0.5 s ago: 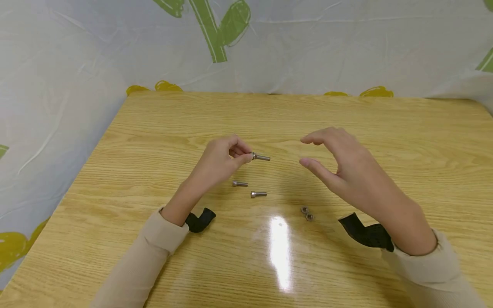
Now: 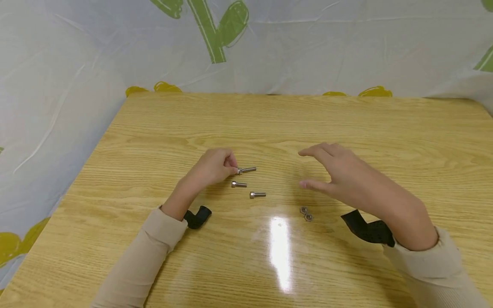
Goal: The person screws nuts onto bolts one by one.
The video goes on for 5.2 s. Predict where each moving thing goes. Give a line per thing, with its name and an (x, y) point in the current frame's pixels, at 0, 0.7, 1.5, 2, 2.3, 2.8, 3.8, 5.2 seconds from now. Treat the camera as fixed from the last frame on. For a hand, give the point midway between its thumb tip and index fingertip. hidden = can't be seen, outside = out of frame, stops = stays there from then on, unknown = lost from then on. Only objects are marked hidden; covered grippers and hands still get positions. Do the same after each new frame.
medium steel bolt: (239, 184) (239, 184) (239, 184) (238, 182) (244, 172) (258, 161) (273, 160) (282, 154)
steel hex nut: (303, 210) (303, 210) (303, 210) (303, 210) (303, 210) hidden hidden (300, 155)
left hand: (245, 169) (245, 172) (241, 185) (242, 184) (248, 176) (261, 165) (275, 162) (282, 156)
right hand: (308, 168) (309, 172) (306, 176) (305, 177) (305, 181) (307, 208) (306, 211) (311, 159)

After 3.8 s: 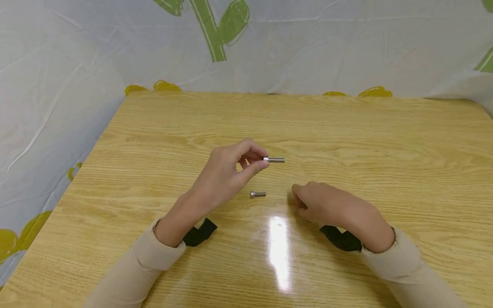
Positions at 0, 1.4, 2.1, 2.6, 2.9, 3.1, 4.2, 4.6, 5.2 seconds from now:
medium steel bolt: (274, 160) (284, 154) (290, 152) (290, 154) stops
left hand: (276, 162) (284, 155) (291, 154) (292, 156) stops
right hand: (307, 211) (313, 159) (314, 158) (314, 158) (312, 157) (313, 158) (310, 160) (312, 161) (314, 164)

